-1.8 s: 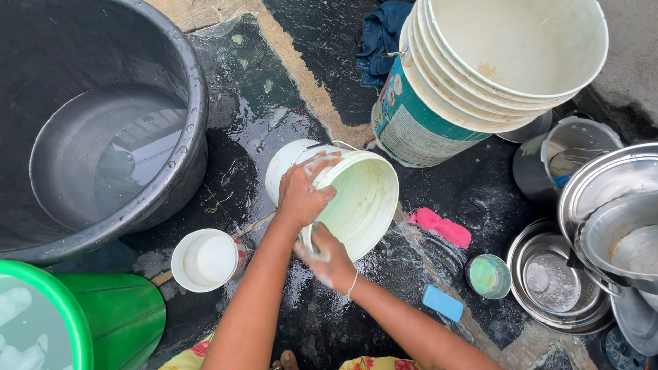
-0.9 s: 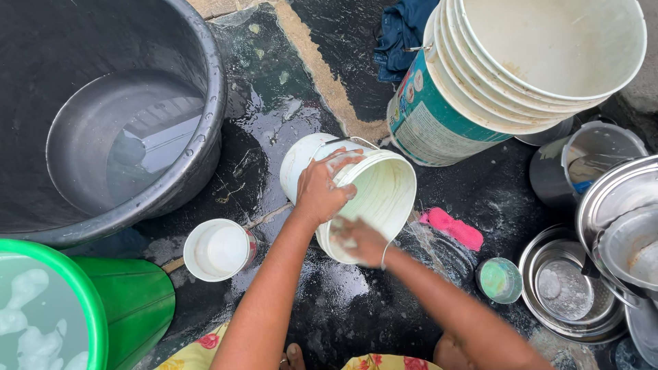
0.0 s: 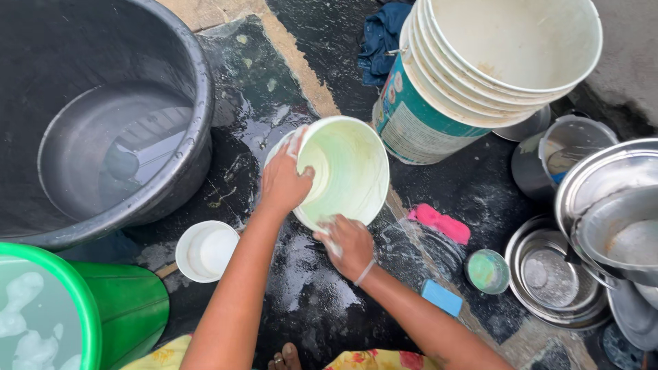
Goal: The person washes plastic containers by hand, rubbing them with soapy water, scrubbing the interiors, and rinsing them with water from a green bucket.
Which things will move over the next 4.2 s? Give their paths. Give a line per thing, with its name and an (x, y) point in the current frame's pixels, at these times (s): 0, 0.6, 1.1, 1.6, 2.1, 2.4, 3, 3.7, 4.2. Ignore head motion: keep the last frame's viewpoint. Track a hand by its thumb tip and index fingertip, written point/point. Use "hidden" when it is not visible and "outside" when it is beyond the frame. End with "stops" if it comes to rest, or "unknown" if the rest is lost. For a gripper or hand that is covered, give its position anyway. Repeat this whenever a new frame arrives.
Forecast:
small white plastic bucket: (333, 173) (327, 180) (327, 180) (327, 183) (330, 182) (327, 183) (324, 185) (326, 187) (327, 178)
left hand: (310, 171)/(304, 129) (340, 185)/(340, 145) (335, 183)/(342, 148) (332, 189)/(340, 151) (335, 189)/(340, 152) (336, 192)/(342, 155) (323, 186)/(326, 152) (326, 188)/(329, 152) (331, 188)/(336, 157)
right hand: (321, 236)/(325, 225) (304, 242)/(302, 224) (354, 248)/(332, 217) (374, 210)/(349, 192) (314, 261)/(309, 225) (376, 204)/(360, 183) (373, 239)/(349, 219) (336, 250)/(329, 234) (297, 234)/(291, 219)

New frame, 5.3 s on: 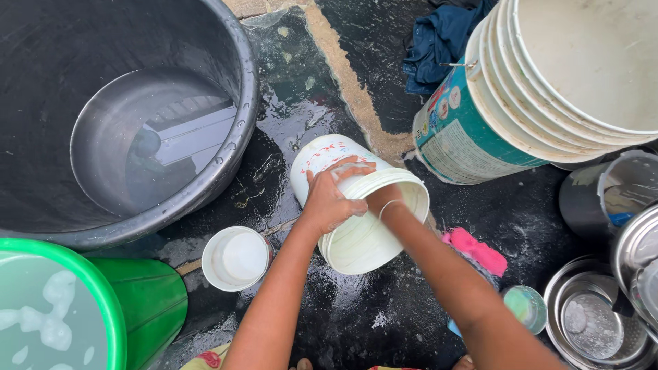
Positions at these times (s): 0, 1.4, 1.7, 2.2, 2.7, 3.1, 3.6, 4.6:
small white plastic bucket: (360, 202) (364, 202) (362, 204) (366, 207) (365, 194) (362, 212) (353, 229) (351, 225)
left hand: (365, 214)/(375, 177) (360, 210)/(371, 174) (359, 203)/(358, 167) (364, 207)/(369, 169) (346, 196)/(325, 156) (359, 208)/(342, 159) (358, 236)/(365, 193) (354, 234)/(359, 195)
right hand: (351, 201)/(349, 187) (323, 215)/(325, 192) (320, 234)/(323, 220) (362, 274)/(345, 238) (335, 257)/(341, 243) (327, 260)/(327, 249) (398, 231)/(383, 211) (310, 295)/(310, 258)

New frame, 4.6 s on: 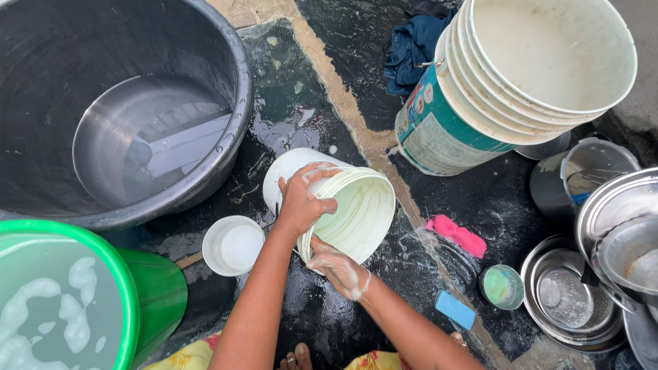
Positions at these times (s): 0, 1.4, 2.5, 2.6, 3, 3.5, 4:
right hand: (297, 275)/(296, 243) (279, 231)/(276, 205) (297, 227)/(296, 199) (284, 230)/(287, 205) (361, 269)/(347, 247) (305, 281)/(305, 235) (374, 246)/(353, 219)

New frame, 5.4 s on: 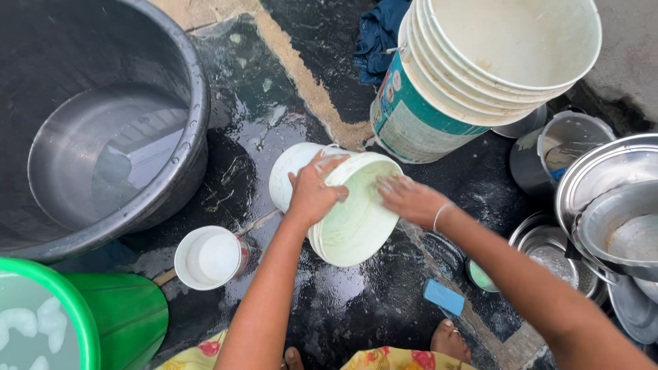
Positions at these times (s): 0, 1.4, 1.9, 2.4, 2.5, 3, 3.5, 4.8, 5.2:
small white plastic bucket: (337, 203) (343, 199) (340, 192) (345, 189) (342, 187) (343, 187) (343, 186) (347, 187) (350, 187)
left hand: (345, 199)/(350, 162) (346, 204)/(354, 167) (337, 198)/(346, 162) (320, 187)/(331, 151) (318, 186)/(329, 150) (318, 186)/(330, 150) (318, 188)/(329, 155) (330, 189)/(341, 155) (338, 196)/(346, 162)
right hand: (398, 205)/(375, 192) (333, 234)/(327, 212) (281, 229)/(284, 198) (308, 219)/(313, 197) (299, 214)/(297, 203) (313, 202)/(310, 179) (303, 176)/(311, 160) (323, 187)/(319, 165) (296, 206)/(297, 177)

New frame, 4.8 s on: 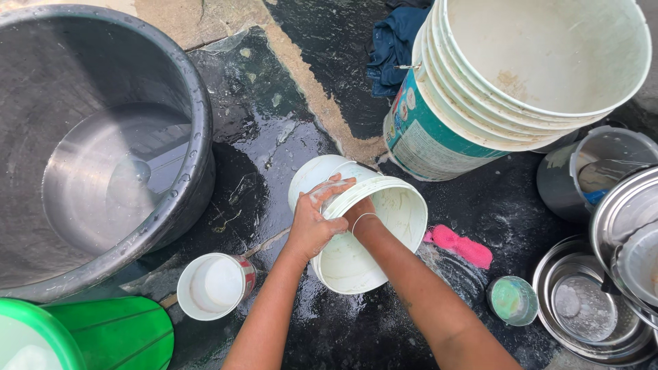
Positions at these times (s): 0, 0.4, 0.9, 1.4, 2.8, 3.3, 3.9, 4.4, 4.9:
small white plastic bucket: (358, 222) (362, 222) (363, 221) (362, 220) (366, 222) (370, 227) (366, 226) (369, 234) (373, 220)
left hand: (340, 224)/(352, 187) (348, 231)/(358, 194) (343, 223)/(355, 188) (342, 225)/(356, 190) (364, 237)/(378, 199) (364, 230)/(373, 192) (352, 226)/(360, 189) (359, 237)/(368, 198) (369, 239)/(351, 183)
right hand: (336, 210)/(332, 187) (307, 230)/(309, 199) (352, 189)/(352, 184) (337, 217)/(338, 195) (358, 223)/(354, 204) (381, 290)/(366, 266) (345, 305)/(333, 267) (357, 304)/(338, 256) (347, 278)/(350, 263)

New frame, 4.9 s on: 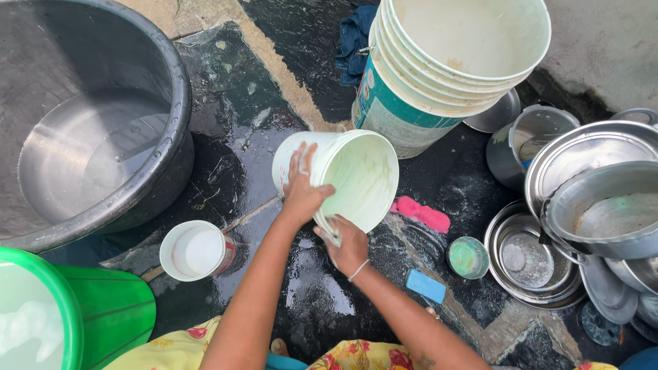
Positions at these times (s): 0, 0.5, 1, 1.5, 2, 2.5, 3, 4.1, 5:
small white plastic bucket: (339, 182) (315, 194) (311, 195) (311, 196) (309, 192) (307, 193) (307, 190) stops
left hand: (336, 196)/(318, 149) (339, 193)/(335, 152) (324, 192)/(331, 157) (318, 195)/(325, 157) (314, 195)/(323, 158) (312, 198)/(321, 160) (309, 195)/(320, 157) (307, 197)/(314, 159) (306, 179)/(306, 145)
right hand: (320, 236)/(322, 224) (298, 226)/(297, 221) (357, 213)/(339, 188) (334, 242)/(328, 221) (291, 226)/(284, 225) (283, 229)/(287, 213) (324, 195)/(317, 176) (270, 220)/(267, 205) (342, 244)/(326, 228)

